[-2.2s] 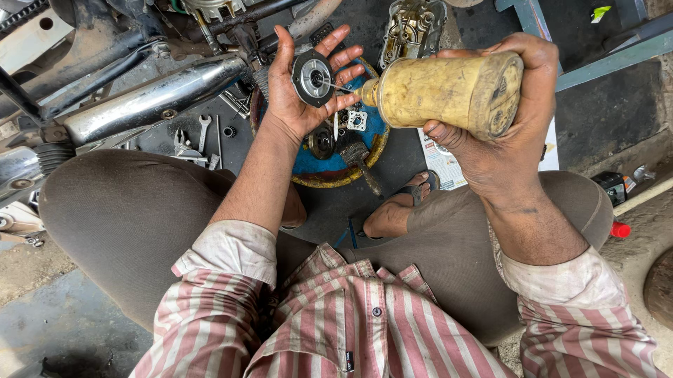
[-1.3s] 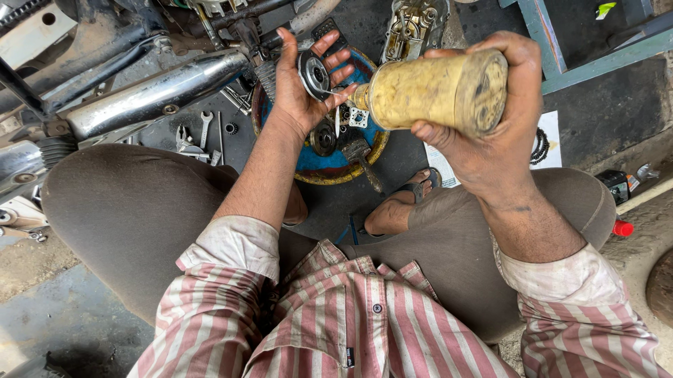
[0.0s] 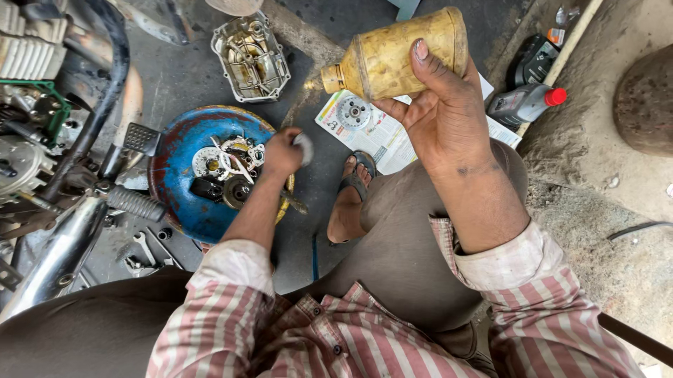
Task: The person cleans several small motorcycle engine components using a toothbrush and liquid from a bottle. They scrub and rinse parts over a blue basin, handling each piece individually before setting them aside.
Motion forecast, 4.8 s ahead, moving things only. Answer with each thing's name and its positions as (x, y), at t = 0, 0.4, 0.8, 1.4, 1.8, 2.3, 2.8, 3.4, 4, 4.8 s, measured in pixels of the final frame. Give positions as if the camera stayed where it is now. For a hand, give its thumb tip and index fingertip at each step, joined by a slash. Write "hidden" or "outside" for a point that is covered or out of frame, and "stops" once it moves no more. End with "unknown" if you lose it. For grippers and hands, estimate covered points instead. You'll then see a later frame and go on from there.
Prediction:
yellow squeeze bottle: (400, 59) (406, 52) (355, 73) (306, 102) (304, 114) (291, 117) (291, 117) (294, 118) (296, 121) (273, 128)
small round metal cover: (301, 149) (386, 103) stops
silver clutch pressure plate: (211, 164) (211, 164) (211, 164) (202, 171) (200, 171) (199, 182) (199, 182) (205, 180) (207, 180) (146, 202)
left hand: (299, 142)/(300, 128) (318, 149)/(318, 125) (233, 184)/(232, 175) (226, 182)/(203, 165) (234, 174)/(206, 167) (218, 181)/(214, 182) (227, 184)/(208, 174) (219, 184)/(216, 181) (214, 180)/(207, 170) (153, 172)/(179, 149)
right hand: (427, 53)/(422, 27) (433, 45)/(425, 20) (379, 62)/(365, 49) (323, 85)/(315, 74) (313, 101)/(315, 87) (305, 101)/(305, 87) (302, 102)/(308, 84) (303, 105)/(309, 87) (303, 104)/(322, 83) (284, 109)/(295, 88)

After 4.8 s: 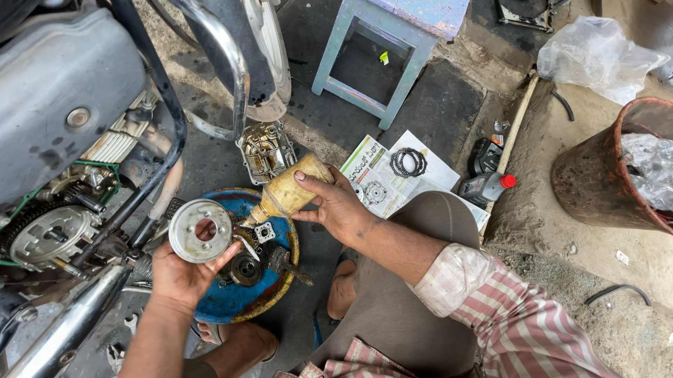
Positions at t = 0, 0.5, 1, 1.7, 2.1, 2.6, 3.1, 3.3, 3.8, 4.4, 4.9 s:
yellow squeeze bottle: (292, 189) (269, 206) (295, 210) (314, 216) (320, 216) stops
silver clutch pressure plate: (201, 231) (196, 255) (173, 244) (161, 234) (165, 232) (162, 235) (166, 241) (163, 241) (160, 240) (158, 242) (125, 241)
pink and white toothbrush: (247, 246) (247, 246) (247, 246) (247, 246) (247, 246) hidden hidden hidden hidden (253, 212) (275, 238)
worn dark paintbrush: (287, 265) (287, 265) (287, 265) (287, 265) (287, 265) (287, 265) (274, 277) (269, 282) (255, 296) (225, 297) (225, 297)
left hand: (180, 229)/(203, 213) (170, 255)/(207, 240) (113, 247)/(186, 223) (105, 236)/(177, 217) (117, 220)/(174, 210) (105, 226)/(165, 211) (104, 233)/(168, 214) (97, 234)/(165, 214) (92, 232)/(164, 210) (89, 234)/(158, 212) (37, 264)/(116, 208)
right hand: (302, 176)/(305, 167) (284, 195)/(276, 187) (284, 199)/(290, 208) (306, 225)/(316, 211) (280, 215)/(281, 212) (236, 254)/(237, 248) (272, 227)/(271, 215) (279, 233)/(277, 215) (251, 244)/(257, 222) (241, 228)/(244, 225) (276, 250)/(280, 250)

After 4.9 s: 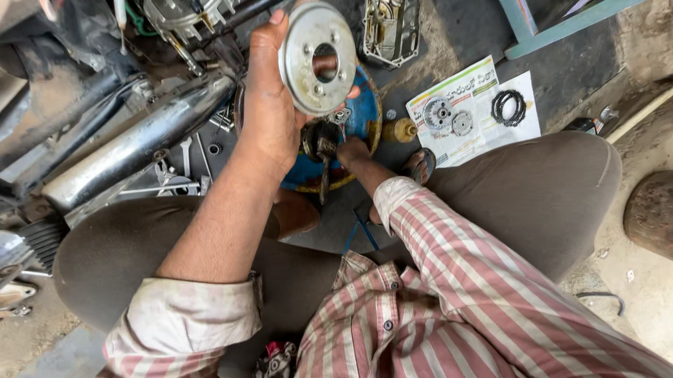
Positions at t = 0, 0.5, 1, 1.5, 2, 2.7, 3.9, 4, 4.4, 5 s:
silver clutch pressure plate: (319, 60) (315, 70) (318, 76) (320, 76) (328, 100) (333, 116) (311, 99) (300, 96) (283, 87) (282, 91)
pink and white toothbrush: (343, 134) (335, 137) (341, 134) (342, 132) (390, 108) (363, 106) (333, 130) (329, 141) (325, 131) (331, 134)
left hand: (262, 35)/(315, 13) (264, 34)/(315, 26) (270, 37)/(320, 34) (274, 39)/(344, 48) (302, 59)/(354, 69) (306, 75)/(353, 70) (262, 54)/(319, 49) (237, 55)/(301, 43) (223, 65)/(269, 35) (216, 64)/(270, 31)
right hand: (339, 146)/(340, 149) (340, 144)/(352, 150) (348, 141)/(356, 142) (360, 141)/(363, 137) (410, 111)/(401, 106) (378, 108)/(385, 112) (351, 137)/(364, 138) (352, 138)/(365, 135) (345, 127)/(361, 133) (352, 131)/(366, 134)

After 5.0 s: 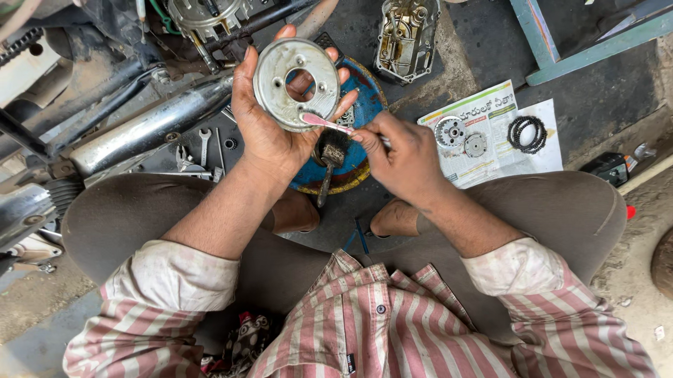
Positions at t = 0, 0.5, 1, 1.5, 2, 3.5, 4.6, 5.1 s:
silver clutch pressure plate: (297, 84) (325, 103) (321, 107) (317, 99) (327, 105) (283, 88) (313, 111) (313, 111)
pink and white toothbrush: (339, 127) (369, 78) (330, 106) (348, 96) (355, 91) (334, 126) (365, 116) (393, 117)
left hand: (238, 54)/(291, 29) (285, 56)/(340, 47) (289, 75)/(330, 48) (276, 72)/(315, 44) (293, 63)/(338, 51) (227, 59)/(262, 34) (285, 66)/(318, 57) (282, 68)/(314, 56)
right hand: (360, 126)/(374, 131) (382, 94)/(392, 108) (358, 121)/(371, 127) (364, 108)/(383, 119) (363, 107)/(381, 119) (355, 135)/(369, 137) (372, 126)/(351, 99) (372, 124)/(359, 107)

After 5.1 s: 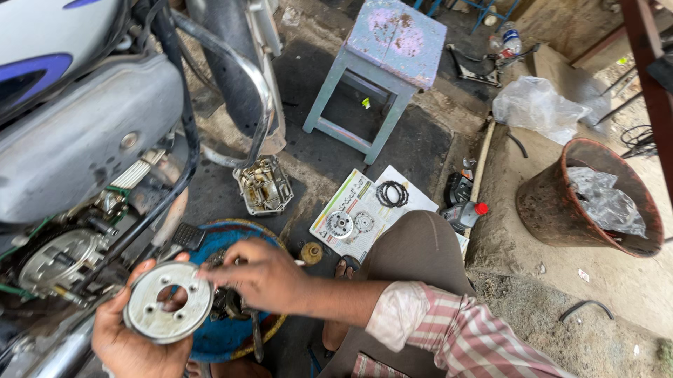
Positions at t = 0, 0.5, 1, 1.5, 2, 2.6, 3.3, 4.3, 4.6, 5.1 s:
silver clutch pressure plate: (170, 301) (177, 284) (145, 303) (163, 307) (165, 310) (190, 309) (201, 310) (184, 311) (161, 310) (144, 309)
pink and white toothbrush: (237, 269) (209, 264) (189, 297) (200, 317) (233, 280) (209, 304) (204, 279) (193, 304) (201, 329) (215, 302)
left hand: (123, 289)/(153, 261) (131, 275)/(158, 246) (86, 310)/(114, 271) (116, 309)/(137, 274) (115, 305)/(145, 272) (146, 296)/(181, 269) (134, 302)/(208, 263) (107, 316)/(192, 266) (58, 323)/(146, 273) (40, 320)/(118, 279)
right hand: (226, 281)/(200, 281) (214, 274)/(194, 264) (196, 310)/(168, 309) (202, 319)/(184, 315) (218, 273)/(201, 259) (208, 317)/(183, 316) (201, 288)/(179, 283) (197, 317)/(172, 313) (199, 341)/(164, 347) (207, 312)/(192, 315)

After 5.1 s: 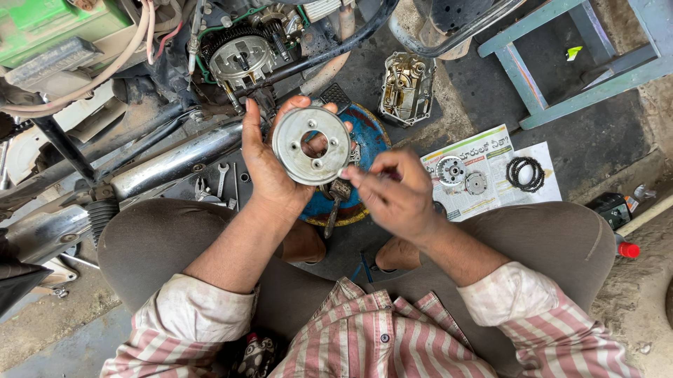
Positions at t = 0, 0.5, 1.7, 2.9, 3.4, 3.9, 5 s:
silver clutch pressure plate: (312, 145) (319, 159) (317, 152) (339, 163) (307, 142) (285, 132) (299, 129)
pink and white toothbrush: (368, 175) (365, 179) (357, 158) (382, 152) (358, 176) (359, 191) (354, 168)
left hand: (242, 104)/(304, 104) (265, 116)/(319, 115) (253, 111)/(311, 111) (306, 113)/(354, 117) (259, 109)/(306, 81) (251, 105)/(278, 77) (268, 100)/(301, 75)
right hand: (354, 180)/(347, 174) (338, 185)/(332, 167) (361, 179)/(352, 138) (361, 197)/(369, 118) (380, 179)/(367, 171) (377, 195)/(375, 188) (360, 167)/(369, 167)

